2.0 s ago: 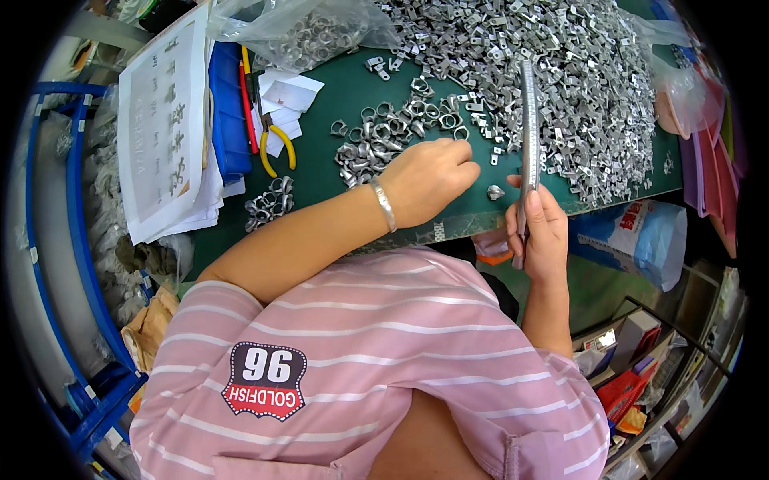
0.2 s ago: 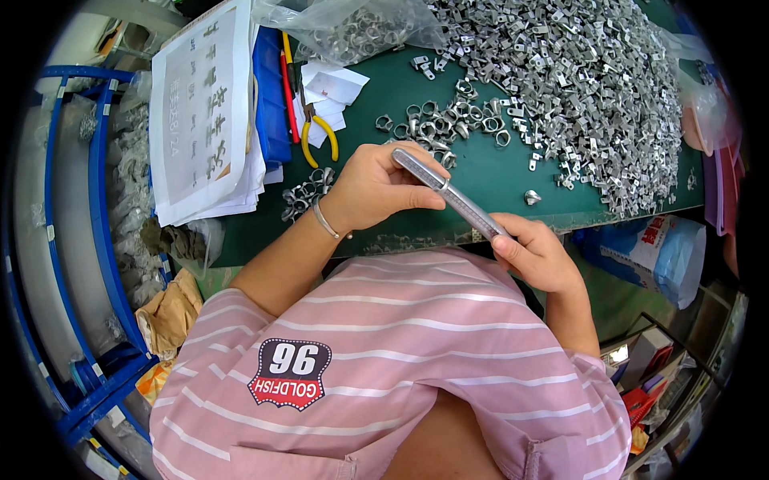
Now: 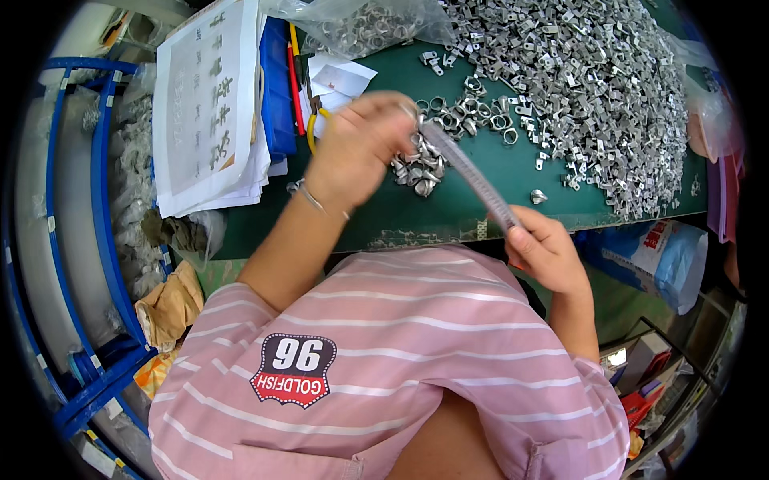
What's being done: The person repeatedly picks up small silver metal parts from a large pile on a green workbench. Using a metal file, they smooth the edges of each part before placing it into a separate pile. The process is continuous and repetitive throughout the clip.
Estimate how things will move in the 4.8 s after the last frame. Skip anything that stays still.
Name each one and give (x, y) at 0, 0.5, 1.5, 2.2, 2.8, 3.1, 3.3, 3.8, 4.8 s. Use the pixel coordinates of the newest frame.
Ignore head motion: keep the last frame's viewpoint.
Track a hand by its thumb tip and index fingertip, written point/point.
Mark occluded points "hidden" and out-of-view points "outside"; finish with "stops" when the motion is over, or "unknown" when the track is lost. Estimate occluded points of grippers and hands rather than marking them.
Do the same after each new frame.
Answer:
tapered metal ring sizing rod: (478, 182) (513, 166) (487, 175) (474, 181) (462, 197) (479, 176) (495, 166) (486, 168) (459, 185)
silver ring: hidden hidden (396, 122) (410, 131) (444, 176) (330, 88) hidden hidden hidden
silver ring: hidden hidden (381, 151) hidden hidden hidden (361, 112) (403, 120) (400, 128)
left hand: (395, 124)/(406, 112) (408, 157)/(406, 149) (381, 115)/(404, 107) (388, 118)/(413, 112) (438, 190)/(441, 169) (340, 92)/(346, 89) (379, 114)/(375, 107) (380, 106)/(403, 114) (385, 133)/(397, 125)
right hand: (513, 227)/(496, 217) (533, 214)/(515, 204) (513, 224)/(497, 210) (506, 227)/(491, 213) (494, 232)/(476, 223) (509, 223)/(490, 215) (520, 214)/(499, 204) (513, 218)/(493, 209) (493, 228)/(478, 217)

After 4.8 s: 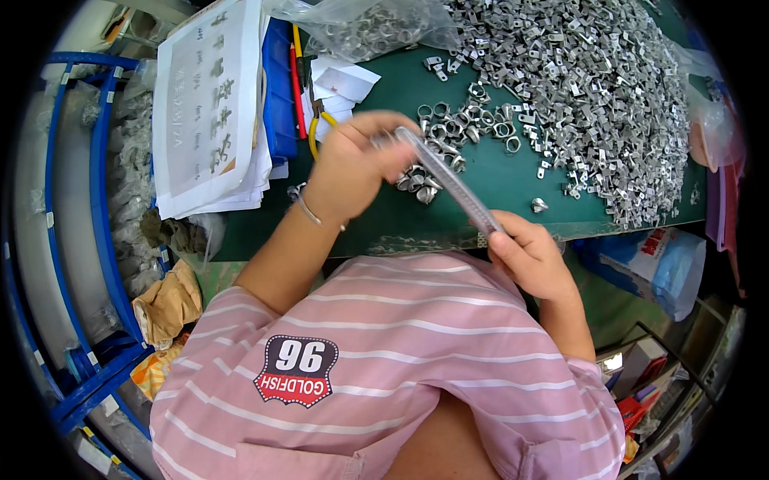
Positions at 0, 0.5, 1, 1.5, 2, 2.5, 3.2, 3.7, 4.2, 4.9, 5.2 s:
tapered metal ring sizing rod: (460, 192) (496, 175) (487, 177) (471, 186) (459, 198) (498, 170) (517, 173) (495, 178) (472, 188) (465, 201) (506, 194)
silver ring: hidden (397, 144) (400, 134) (407, 130) (440, 179) (383, 2) hidden hidden hidden hidden hidden
silver ring: hidden hidden (384, 156) (380, 159) (404, 169) hidden hidden (420, 134) (417, 124) (452, 181) (473, 140)
left hand: (388, 141)/(400, 132) (403, 151)/(400, 136) (388, 122)/(410, 115) (393, 128)/(403, 113) (441, 199)/(441, 166) (389, 14)/(385, 16) (406, 147)/(398, 141) (395, 117)/(415, 116) (397, 119)/(421, 112) (448, 196)/(455, 168) (472, 147)/(475, 132)
right hand: (494, 236)/(479, 225) (519, 222)/(500, 212) (512, 223)/(493, 212) (500, 232)/(488, 217) (492, 239)/(479, 227) (523, 222)/(499, 211) (534, 218)/(510, 211) (517, 223)/(495, 218) (498, 231)/(489, 217) (498, 244)/(482, 233) (533, 242)/(518, 230)

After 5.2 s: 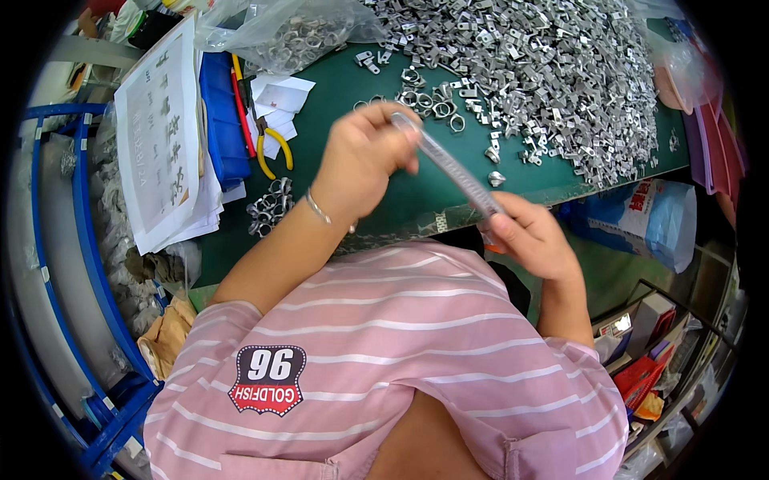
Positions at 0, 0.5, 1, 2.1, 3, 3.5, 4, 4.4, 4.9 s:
tapered metal ring sizing rod: (459, 174) (539, 143) (522, 141) (408, 191) (444, 164) (408, 184) (405, 193) (432, 167) (435, 166)
silver ring: hidden (497, 125) (469, 152) (380, 174) hidden hidden hidden hidden hidden
silver ring: hidden hidden hidden (342, 177) (316, 149) (361, 161) (374, 179) (265, 104) hidden
silver ring: hidden hidden hidden hidden hidden hidden hidden (330, 172) (346, 167)
left hand: (405, 132)/(407, 117) (483, 160)/(488, 151) (463, 161)/(470, 142) (381, 199)/(381, 166) (341, 144)/(344, 140) (364, 179)/(365, 142) (373, 201)/(371, 167) (271, 118)/(283, 104) (350, 168)/(340, 165)
right hand: (495, 218)/(479, 208) (553, 193)/(531, 181) (537, 188)/(514, 179) (450, 226)/(438, 219) (476, 206)/(458, 199) (448, 221)/(437, 207) (446, 226)/(434, 212) (471, 206)/(455, 197) (470, 205)/(456, 196)

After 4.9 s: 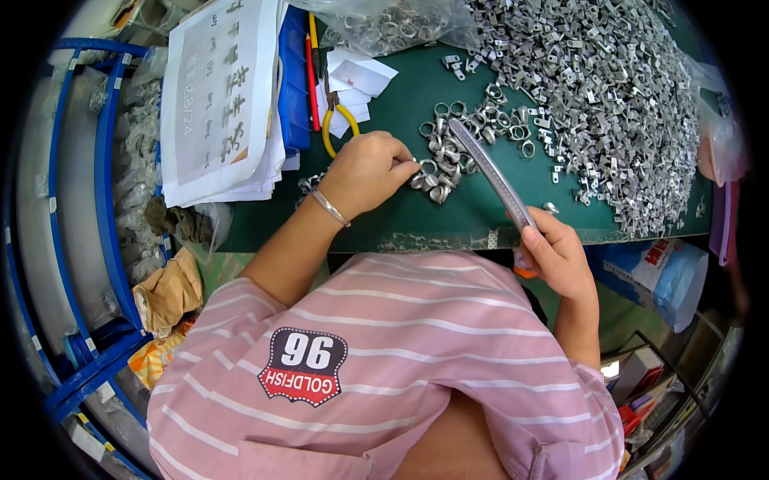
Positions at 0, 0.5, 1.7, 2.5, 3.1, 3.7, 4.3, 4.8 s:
tapered metal ring sizing rod: (499, 184) (498, 181) (473, 193) (465, 193) (496, 181) (521, 170) (508, 177) (474, 195)
silver ring: (412, 164) hidden (422, 130) (453, 176) outside hidden hidden hidden
silver ring: hidden hidden (398, 154) (416, 172) hidden hidden (425, 145) (430, 144)
left hand: (414, 166)/(404, 160) (414, 144)/(410, 134) (406, 118)/(428, 111) (453, 197)/(456, 163) outside (409, 170)/(415, 162) (407, 137)/(425, 123) (428, 161)/(433, 137)
right hand: (525, 229)/(510, 217) (525, 228)/(509, 217) (503, 237)/(493, 225) (500, 239)/(489, 222) (518, 229)/(505, 212) (535, 221)/(522, 207) (521, 226)/(509, 212) (501, 242)/(492, 222)

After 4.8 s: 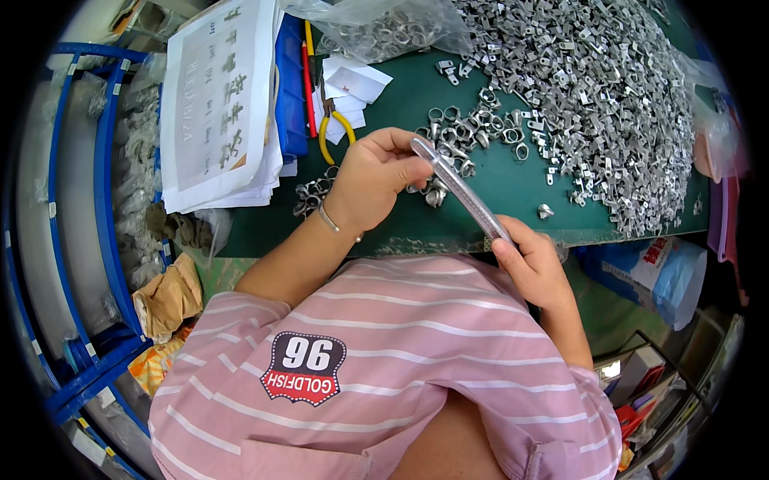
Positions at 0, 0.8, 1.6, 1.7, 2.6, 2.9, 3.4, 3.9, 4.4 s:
tapered metal ring sizing rod: (469, 198) (497, 190) (492, 188) (492, 188) (480, 190) (478, 193) (466, 207) (467, 203) (464, 194)
silver ring: hidden hidden (407, 150) (408, 151) (417, 143) (415, 140) (444, 183) (444, 179) (448, 173)
silver ring: hidden hidden (380, 147) (381, 147) (386, 148) (392, 157) (404, 174) (407, 170) (408, 165)
left hand: (423, 165)/(428, 142) (390, 123)/(390, 122) (410, 165)/(418, 135) (411, 166)/(419, 134) (407, 139)/(417, 129) (399, 139)/(408, 126) (440, 195)/(442, 173) (439, 190)/(440, 171) (439, 178)/(440, 161)
right hand: (496, 244)/(487, 225) (521, 236)/(511, 222) (517, 235)/(505, 219) (517, 235)/(505, 219) (505, 237)/(499, 221) (505, 240)/(498, 223) (500, 248)/(488, 232) (499, 246)/(492, 225) (499, 241)/(491, 222)

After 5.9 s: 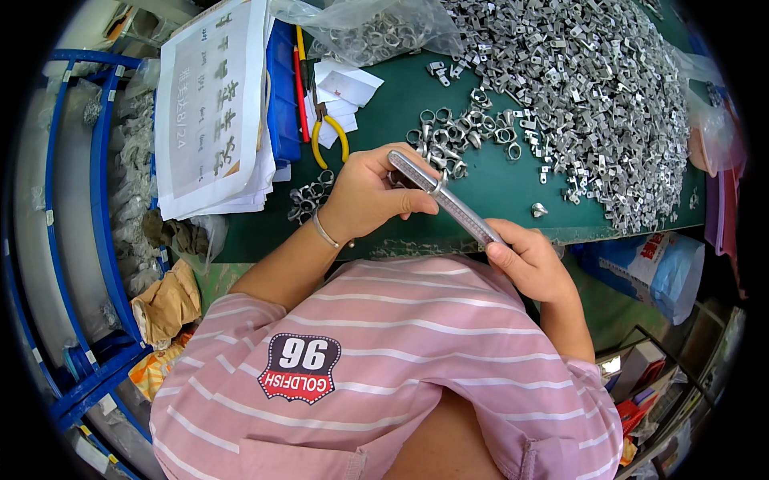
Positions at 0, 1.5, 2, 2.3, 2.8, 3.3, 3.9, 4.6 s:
tapered metal ring sizing rod: (453, 205) (483, 186) (472, 194) (459, 192) (499, 177) (495, 176) (476, 189) (485, 185)
silver ring: (395, 179) (411, 135) (423, 145) (442, 173) hidden hidden hidden hidden
silver ring: hidden (381, 134) (393, 142) (407, 167) (396, 148) (387, 132) (392, 140) (344, 91)
silver ring: hidden hidden hidden hidden (415, 137) (421, 122) (424, 135) (346, 37)
left hand: (434, 206)/(434, 177) (411, 152)/(407, 110) (427, 165)/(426, 124) (440, 187)/(443, 160) (381, 93)/(383, 95) (415, 133)/(418, 129) (417, 146)/(419, 106) (352, 46)/(362, 40)
right hand: (490, 246)/(477, 232) (509, 231)/(497, 214) (501, 237)/(491, 219) (492, 238)/(481, 222) (521, 225)/(504, 215) (518, 225)/(501, 214) (504, 233)/(494, 217) (513, 233)/(496, 218)

